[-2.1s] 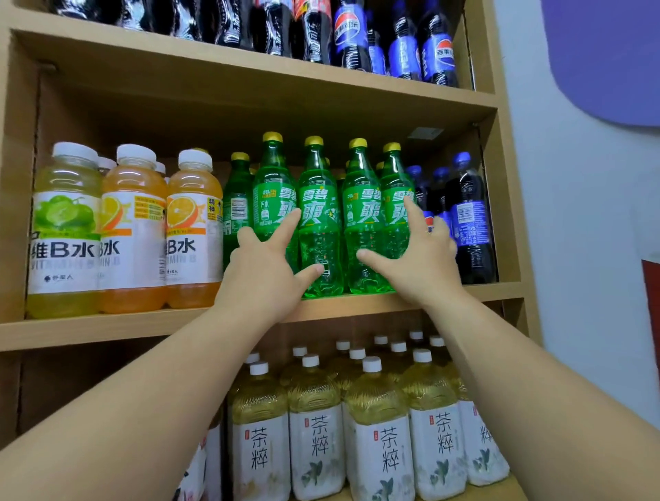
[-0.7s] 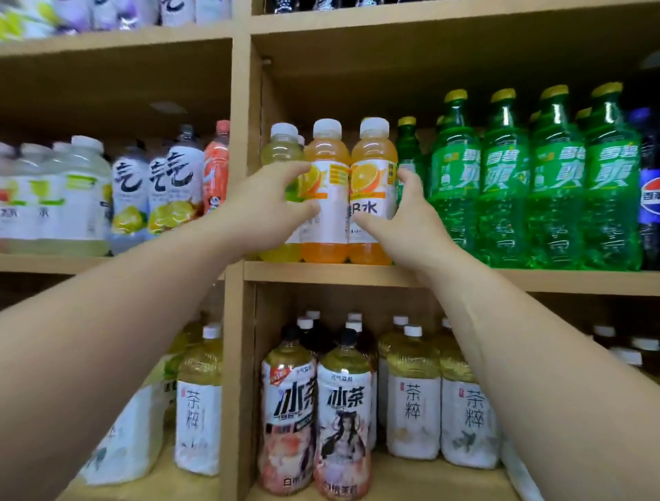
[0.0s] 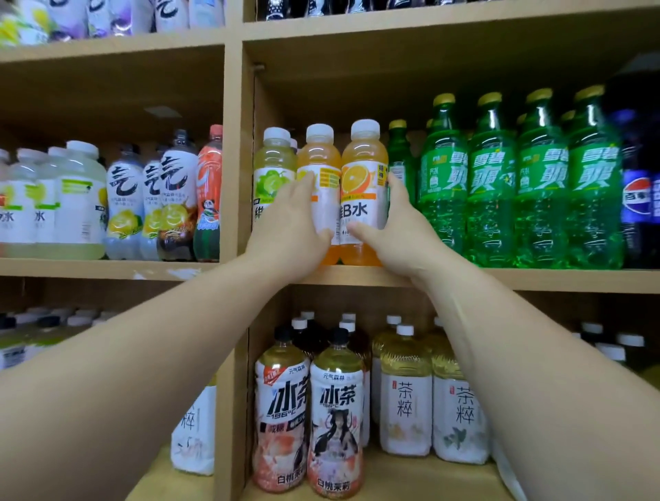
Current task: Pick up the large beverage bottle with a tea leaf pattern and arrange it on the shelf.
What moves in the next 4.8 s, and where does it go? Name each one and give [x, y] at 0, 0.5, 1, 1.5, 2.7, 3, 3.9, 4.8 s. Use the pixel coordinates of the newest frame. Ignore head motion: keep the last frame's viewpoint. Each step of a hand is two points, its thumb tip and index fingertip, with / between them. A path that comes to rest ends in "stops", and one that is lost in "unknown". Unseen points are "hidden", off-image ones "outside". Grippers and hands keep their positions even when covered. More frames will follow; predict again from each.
large yellow tea bottle with green leaf label: [125, 422] [125, 422] [125, 422] [121, 408] [106, 432] [229, 472] [311, 485] [405, 488]
large yellow tea bottle with crane label: [195, 426] [195, 426] [195, 426] [184, 401] [147, 463] outside [436, 442] [446, 429]
left hand: [331, 224]/[309, 165] [214, 262]/[215, 237] [133, 359]/[96, 314] [123, 388]/[116, 346] [81, 436]/[106, 340] [223, 485]/[224, 364] [325, 480]/[296, 386] [422, 489]/[380, 390]
right hand: [349, 223]/[393, 168] [305, 243]/[327, 208] [151, 348]/[155, 318] [171, 374]/[228, 327] [171, 411]/[219, 351] [348, 456]/[388, 384] [412, 416]/[428, 355] [463, 435]/[455, 412]

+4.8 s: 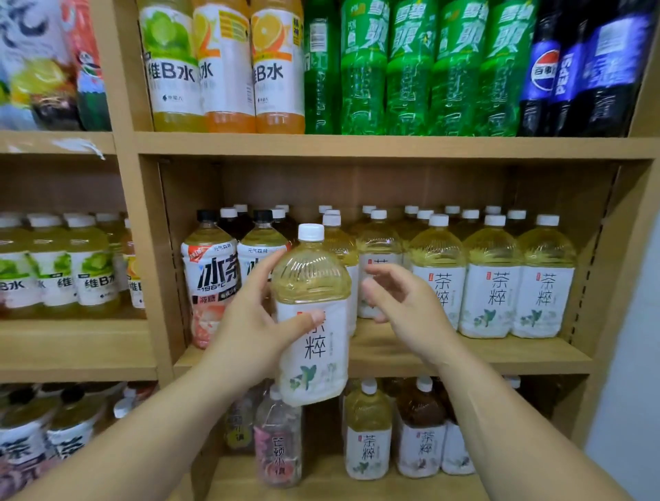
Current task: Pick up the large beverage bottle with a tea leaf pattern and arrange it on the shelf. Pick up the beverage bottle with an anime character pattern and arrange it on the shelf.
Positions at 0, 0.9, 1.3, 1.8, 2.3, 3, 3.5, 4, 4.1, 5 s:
large yellow tea bottle with green leaf label: [311, 320] [381, 295] [379, 285] [381, 282] [394, 276] stops
large yellow tea bottle with crane label: [341, 263] [341, 263] [341, 263] [336, 279] [312, 277] stops
iced tea bottle with peach label and red badge: [209, 281] [209, 281] [209, 281] [209, 281] [209, 281] [215, 284] [219, 282] [216, 284] [199, 288] outside
iced tea bottle with anime character label: [261, 258] [261, 258] [261, 258] [261, 258] [261, 258] [264, 280] [268, 283] [284, 289] [287, 291] [59, 284]
left hand: [322, 317]/[292, 250] [384, 303]/[354, 242] [368, 322]/[359, 274] [336, 319]/[345, 270] [226, 267]/[218, 219] [209, 280]/[222, 221] [239, 271]/[237, 233] [236, 285]/[228, 233] [221, 288]/[205, 233] outside
right hand: [362, 280]/[362, 269] [379, 325]/[422, 274] [383, 318]/[409, 271] [384, 317]/[403, 273] [269, 268]/[287, 223] [252, 281]/[251, 228] [252, 291]/[257, 234] [270, 297]/[279, 242] [271, 294]/[280, 240] [11, 269]/[21, 221]

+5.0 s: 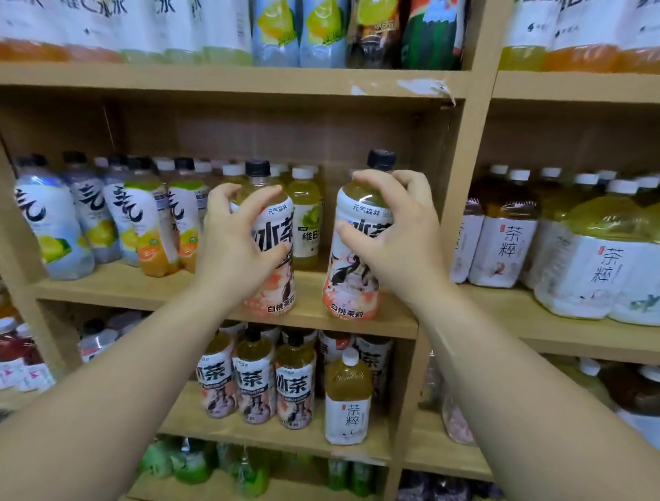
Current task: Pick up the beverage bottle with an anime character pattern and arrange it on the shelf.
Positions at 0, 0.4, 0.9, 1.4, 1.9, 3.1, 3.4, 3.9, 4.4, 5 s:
iced tea bottle with anime character label: [362, 240] [346, 240] stops
large yellow tea bottle with crane label: [348, 400] [348, 400] [348, 400] [344, 398] [343, 426] [567, 281] [549, 271] [541, 266] [538, 258] [537, 259]
left hand: [287, 241]/[273, 182] [285, 241]/[267, 182] [294, 364]/[289, 346] [344, 401]/[332, 361] [346, 437]/[343, 380] [587, 258]/[556, 225] [566, 253]/[546, 216] [562, 272]/[534, 248] [563, 262]/[534, 240] [549, 337]/[530, 316]
right hand: [343, 223]/[355, 174] [326, 223]/[337, 179] [367, 344]/[365, 334] [340, 375]/[352, 365] [338, 385]/[348, 358] [592, 316]/[594, 269] [587, 339]/[573, 304] [599, 325]/[582, 303] [636, 317]/[623, 296] outside

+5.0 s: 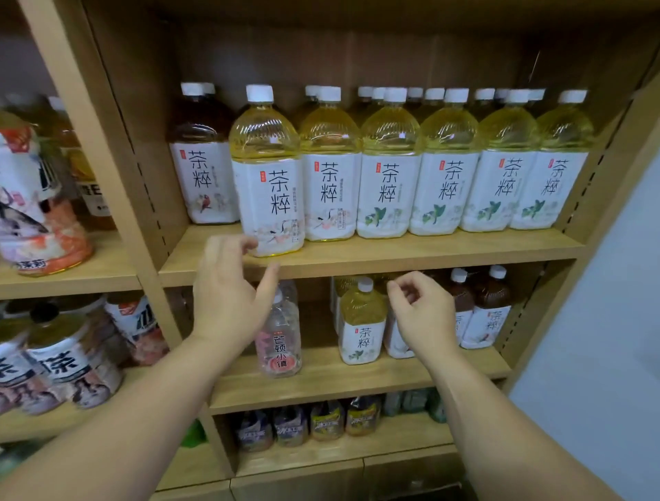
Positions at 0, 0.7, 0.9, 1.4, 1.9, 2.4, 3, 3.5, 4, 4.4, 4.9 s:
large yellow tea bottle with crane label: [268, 178] [268, 178] [268, 178] [268, 178] [268, 178] [268, 178] [268, 178] [268, 178] [271, 183] [276, 185] [313, 189]
large yellow tea bottle with green leaf label: [362, 323] [366, 334] [368, 349] [371, 353] [363, 325] [360, 321] stops
large dark tea bottle with red bird label: [399, 333] [399, 333] [399, 333] [399, 333] [405, 319] [415, 343] [384, 379] [232, 258] [201, 203] [209, 198] [215, 179]
left hand: [271, 263]/[253, 244] [354, 358]/[339, 312] [372, 375]/[359, 320] [375, 377]/[359, 330] [368, 332]/[361, 324] [364, 325]/[344, 312] [397, 410]/[382, 334] [239, 275]/[211, 219] [203, 190]/[148, 147] [213, 217]/[177, 135] [192, 209]/[203, 125]
right hand: [391, 285]/[390, 291] [369, 322]/[377, 304] [375, 353]/[380, 335] [373, 358]/[379, 335] [414, 298]/[415, 270] [425, 337]/[436, 323] [388, 333]/[399, 316] [292, 161]/[299, 137] [231, 151]/[237, 104] [247, 207]/[249, 127] [293, 203]/[309, 123]

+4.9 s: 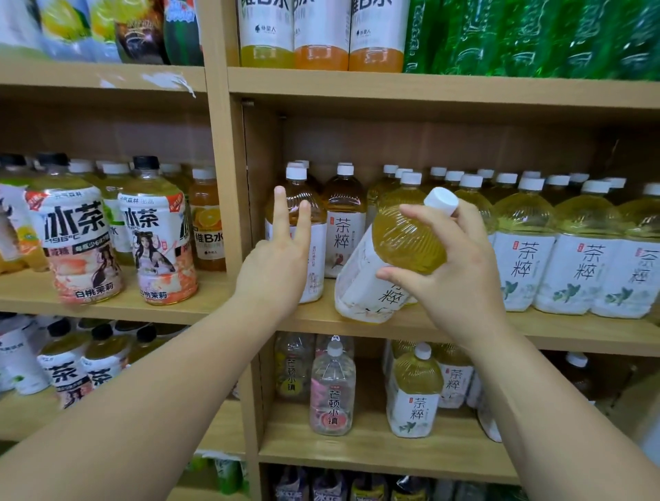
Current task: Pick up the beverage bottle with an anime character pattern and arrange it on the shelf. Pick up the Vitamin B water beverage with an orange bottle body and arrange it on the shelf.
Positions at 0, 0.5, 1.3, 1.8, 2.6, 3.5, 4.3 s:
iced tea bottle with peach label and red badge: [72, 233] [72, 233] [72, 233] [72, 233] [72, 233] [72, 233] [49, 230]
large yellow tea bottle with crane label: [392, 258] [440, 279] [490, 442] [466, 405] [461, 390] hidden hidden
large yellow tea bottle with green leaf label: [415, 393] [415, 393] [417, 387] [411, 386] [410, 383] [459, 391] [459, 391]
large dark tea bottle with red bird label: [296, 236] [285, 226] [296, 242] stops
left hand: [284, 264]/[306, 199] [346, 261]/[332, 207] [427, 423]/[423, 376] [424, 415]/[434, 373] [421, 417]/[441, 375] [289, 340]/[276, 307] [82, 251]/[36, 209]
right hand: [379, 272]/[401, 209] [429, 293]/[451, 222] [478, 449]/[484, 402] [468, 414]/[464, 371] [472, 411]/[460, 358] [335, 304]/[344, 299] [119, 253]/[182, 213]

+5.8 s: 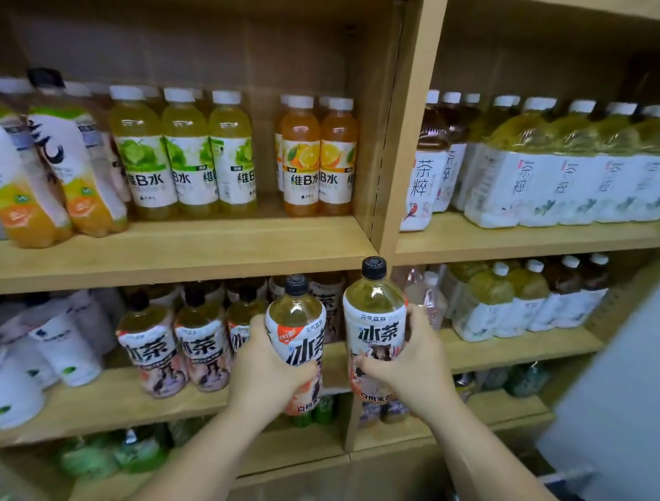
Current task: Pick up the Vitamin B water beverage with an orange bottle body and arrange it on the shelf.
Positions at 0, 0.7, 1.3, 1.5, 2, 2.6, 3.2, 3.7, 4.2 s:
iced tea bottle with peach label and red badge: [296, 346] [314, 334] [305, 329] [299, 327] [294, 328] [296, 325] [294, 321] [292, 322] hidden
iced tea bottle with anime character label: [374, 331] [399, 348] [356, 365] [343, 363] [336, 344] [340, 340] [335, 322] [334, 322] hidden
left hand: [316, 366]/[281, 323] [323, 356]/[293, 330] [303, 361]/[281, 315] [284, 364]/[286, 321] [280, 367]/[286, 319] [302, 347]/[303, 304] [285, 342]/[300, 305] [301, 345]/[302, 309] [417, 268]/[404, 238]
right hand: [357, 367]/[386, 317] [385, 388]/[402, 336] [337, 399]/[361, 352] [324, 391]/[352, 348] [317, 369]/[352, 334] [330, 364]/[346, 387] [328, 345]/[338, 364] [341, 351]/[340, 332] [468, 232]/[468, 230]

